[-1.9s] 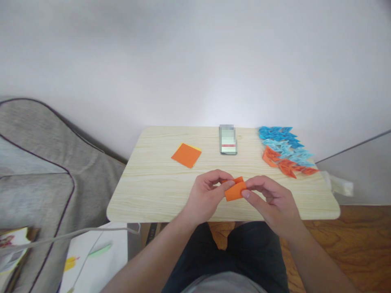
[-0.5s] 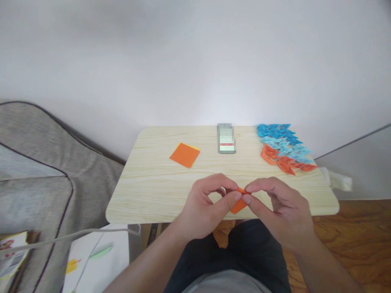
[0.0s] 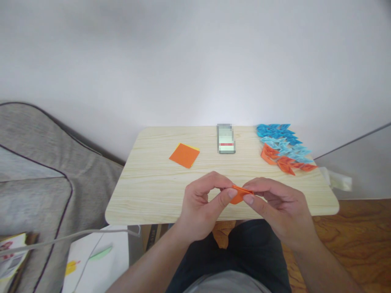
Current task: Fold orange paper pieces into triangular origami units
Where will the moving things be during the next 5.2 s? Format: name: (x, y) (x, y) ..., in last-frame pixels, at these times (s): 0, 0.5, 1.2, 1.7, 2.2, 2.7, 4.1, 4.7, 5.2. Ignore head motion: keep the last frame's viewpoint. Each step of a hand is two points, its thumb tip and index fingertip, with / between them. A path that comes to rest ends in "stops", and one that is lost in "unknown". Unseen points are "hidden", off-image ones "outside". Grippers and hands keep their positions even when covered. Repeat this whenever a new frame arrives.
orange folded paper: (239, 195) (242, 192) (238, 192) (239, 191) (238, 185) (236, 184) (232, 197) (236, 196) (232, 168)
left hand: (236, 193)/(238, 194) (236, 195)/(241, 192) (234, 189)/(235, 189) (236, 185)/(235, 186) (236, 176)/(230, 186) (231, 174)/(228, 185) (232, 186)/(232, 190) (235, 194)/(237, 193) (227, 167)/(231, 166)
right hand: (246, 198)/(244, 192) (249, 195)/(248, 191) (249, 192)/(251, 191) (249, 185)/(250, 185) (239, 185)/(233, 189) (241, 185)/(237, 197) (237, 187)/(235, 193) (241, 191)/(237, 193) (238, 168)/(234, 169)

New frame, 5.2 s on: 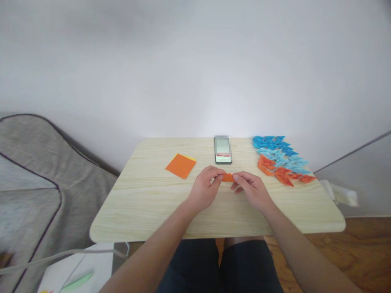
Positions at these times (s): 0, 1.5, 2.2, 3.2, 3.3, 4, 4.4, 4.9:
orange folded paper: (227, 177) (231, 195) (232, 193) (231, 192) (231, 192) (230, 192) (229, 193) (229, 196)
left hand: (223, 176)/(227, 176) (224, 203)/(228, 205) (226, 198)/(225, 200) (226, 197)/(223, 199) (226, 197)/(223, 198) (221, 198)/(225, 197) (220, 210)/(225, 199) (222, 204)/(224, 195)
right hand: (234, 177)/(230, 179) (237, 201)/(233, 199) (236, 203)/(236, 203) (235, 203)/(229, 197) (235, 203)/(229, 197) (234, 203)/(228, 196) (235, 204)/(229, 198) (229, 206)/(228, 198)

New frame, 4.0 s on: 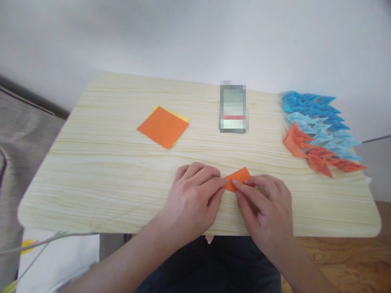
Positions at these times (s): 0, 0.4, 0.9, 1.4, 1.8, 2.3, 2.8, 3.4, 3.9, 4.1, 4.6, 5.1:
orange folded paper: (237, 179) (236, 181) (236, 186) (235, 198) (234, 212) (228, 219) (225, 206) (224, 199) stops
left hand: (224, 188)/(230, 185) (219, 205)/(229, 189) (224, 199)/(229, 183) (225, 195)/(231, 186) (225, 206)/(231, 197) (220, 214)/(227, 204) (222, 211)/(225, 201) (222, 215)/(223, 214) (220, 211)/(225, 209) (219, 210)/(226, 205) (220, 210)/(227, 203) (223, 212)/(225, 202)
right hand: (241, 194)/(234, 184) (242, 196)/(234, 186) (233, 199)/(233, 187) (244, 236)/(237, 212) (246, 240)/(238, 233) (243, 238)/(234, 235) (235, 215)/(232, 214) (231, 205)/(234, 208) (234, 205)/(234, 205) (233, 205)/(232, 204) stops

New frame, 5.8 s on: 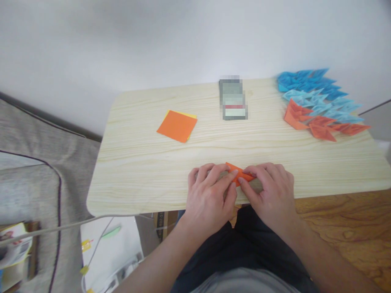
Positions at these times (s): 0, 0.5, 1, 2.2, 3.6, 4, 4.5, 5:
orange folded paper: (239, 173) (236, 174) (236, 174) (238, 175) (236, 173) (236, 174) (240, 182) (237, 186)
left hand: (233, 184)/(239, 172) (231, 183)/(238, 174) (235, 184)/(237, 175) (235, 185)/(237, 175) (236, 181)/(239, 178) (236, 183)/(238, 177) (231, 186)/(243, 180) (233, 198)/(241, 193)
right hand: (242, 179)/(245, 174) (243, 176)/(246, 177) (243, 176)/(246, 177) (250, 176)/(251, 174) (243, 179)/(242, 177) (243, 182)/(241, 177) (258, 181)/(245, 175) (248, 199)/(244, 192)

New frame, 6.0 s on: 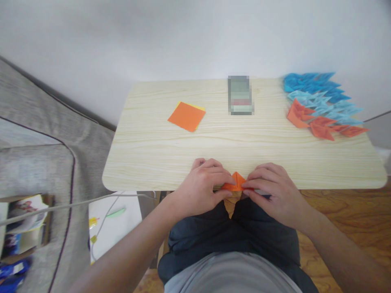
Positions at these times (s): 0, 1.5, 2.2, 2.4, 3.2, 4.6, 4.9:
orange folded paper: (236, 182) (239, 182) (238, 180) (236, 181) (244, 187) (244, 166) (268, 87)
left hand: (231, 191)/(236, 188) (229, 186)/(238, 189) (228, 195)/(240, 190) (226, 194)/(238, 190) (235, 184)/(240, 182) (241, 166)/(242, 164) (261, 91)/(266, 86)
right hand: (247, 190)/(244, 188) (249, 184)/(245, 184) (249, 195)/(242, 188) (246, 192)/(241, 188) (251, 180)/(249, 179) (258, 167)/(257, 163) (291, 75)/(284, 78)

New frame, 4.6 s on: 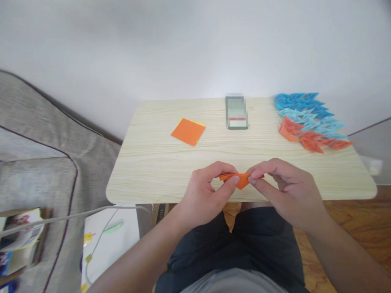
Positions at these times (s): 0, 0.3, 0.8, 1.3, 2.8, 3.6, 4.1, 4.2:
orange folded paper: (241, 179) (255, 117) (270, 13) (273, 7) outside (265, 15) (259, 25) (260, 19)
left hand: (238, 179)/(239, 177) (250, 120)/(253, 117) (257, 21)/(260, 6) (252, 12)/(254, 4) (254, 0)/outside outside/(262, 19) (254, 11)/(258, 22) (253, 11)/(256, 21)
right hand: (253, 179)/(252, 176) (272, 109)/(268, 110) (297, 3)/outside (301, 3)/outside outside (275, 4)/(271, 18) (266, 20)/(259, 32) (269, 16)/(259, 30)

